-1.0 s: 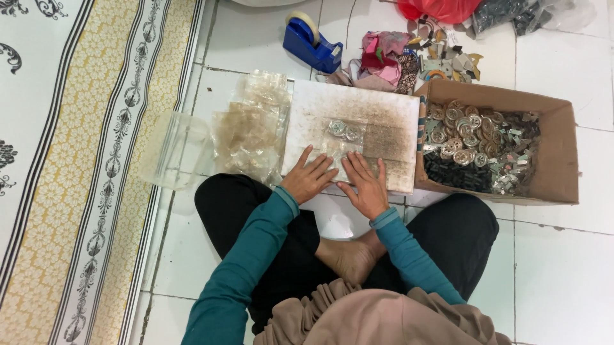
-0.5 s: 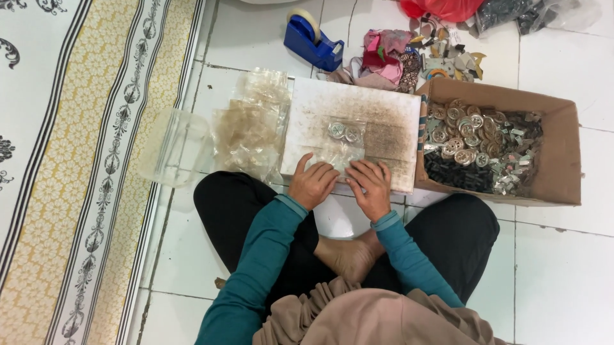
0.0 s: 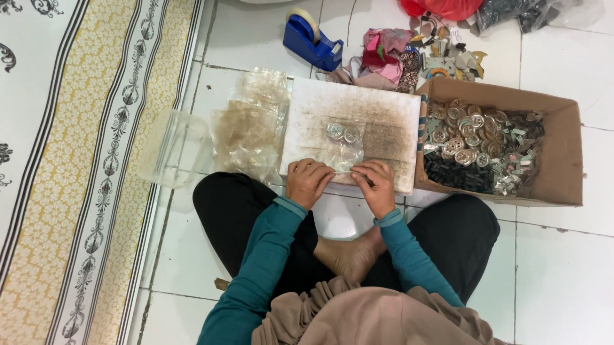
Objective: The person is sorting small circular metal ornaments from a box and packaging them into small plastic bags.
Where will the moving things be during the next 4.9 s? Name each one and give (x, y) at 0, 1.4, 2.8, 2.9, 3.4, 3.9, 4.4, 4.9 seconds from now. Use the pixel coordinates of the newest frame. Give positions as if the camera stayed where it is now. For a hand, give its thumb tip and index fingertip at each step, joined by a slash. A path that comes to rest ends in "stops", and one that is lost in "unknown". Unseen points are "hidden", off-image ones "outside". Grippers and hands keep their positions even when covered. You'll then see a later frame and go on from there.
left hand: (333, 174)/(332, 170) (331, 165)/(327, 164) (351, 177)/(349, 159) (349, 176)/(350, 160) (340, 164)/(345, 158) (336, 140)/(333, 140) (339, 143)/(336, 130) (356, 160)/(352, 139)
right hand: (353, 173)/(352, 168) (362, 163)/(361, 160) (357, 159)/(360, 153) (356, 161)/(358, 156) (358, 169)/(355, 158) (360, 147)/(366, 152) (357, 141)/(366, 151) (359, 140)/(369, 143)

